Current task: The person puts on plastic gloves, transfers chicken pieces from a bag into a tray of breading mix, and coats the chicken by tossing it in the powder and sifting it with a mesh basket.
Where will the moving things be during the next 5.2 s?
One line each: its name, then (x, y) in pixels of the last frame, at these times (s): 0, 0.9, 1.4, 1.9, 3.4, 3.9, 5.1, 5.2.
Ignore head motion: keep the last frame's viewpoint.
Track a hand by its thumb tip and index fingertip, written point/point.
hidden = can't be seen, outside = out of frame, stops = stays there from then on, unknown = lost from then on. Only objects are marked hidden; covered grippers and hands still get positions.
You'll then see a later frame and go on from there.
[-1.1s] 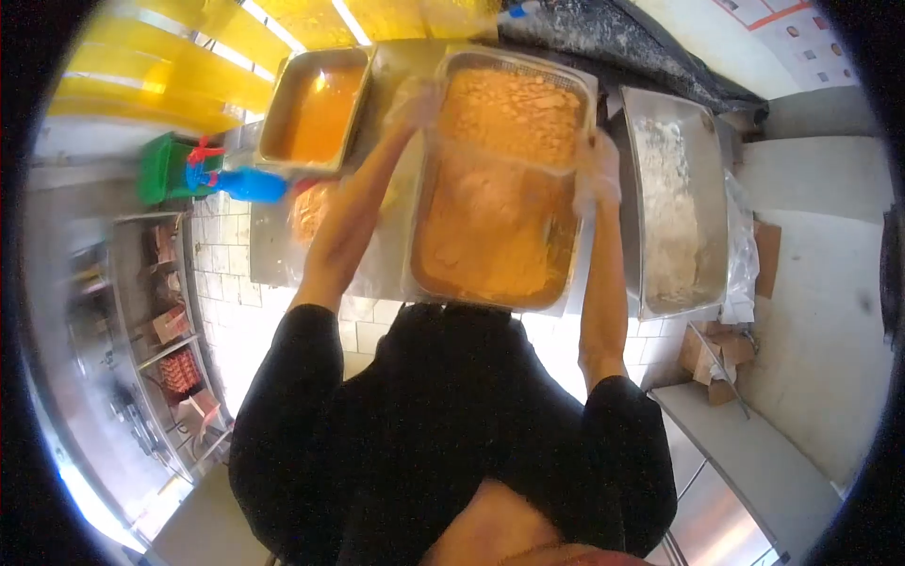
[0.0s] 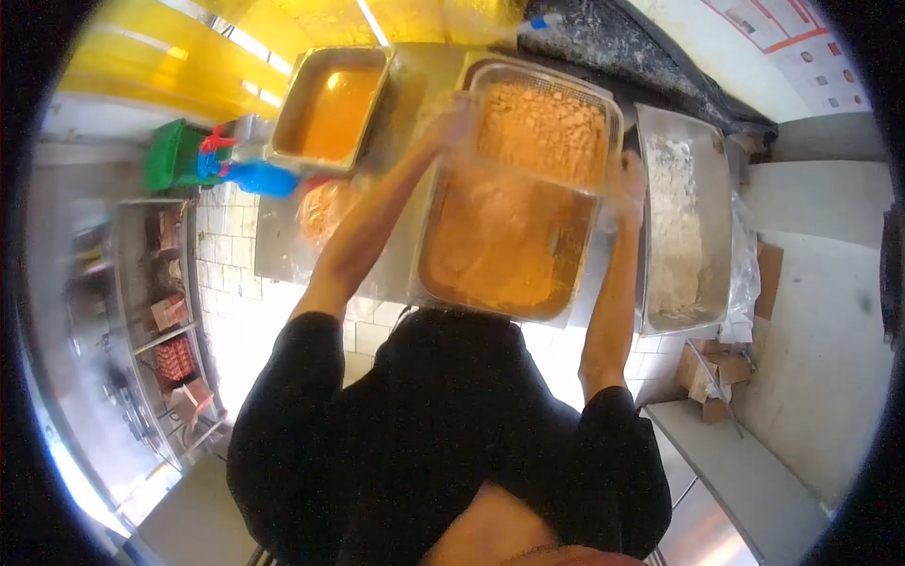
left hand: (456, 104)/(448, 101) (459, 99)/(455, 97) (465, 108)/(460, 99) (461, 110)/(459, 102) (455, 109)/(452, 94) (438, 101)/(426, 93) (464, 107)/(458, 105) (466, 111)/(458, 109)

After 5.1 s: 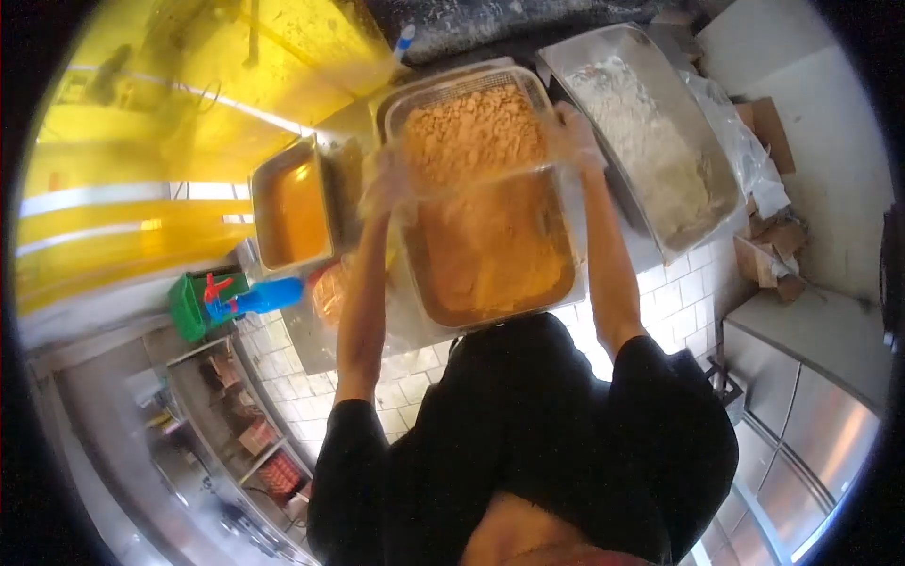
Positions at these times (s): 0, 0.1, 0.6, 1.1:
left hand: (387, 155)/(383, 155) (390, 156)/(385, 158) (385, 166)/(377, 158) (369, 163)/(362, 162)

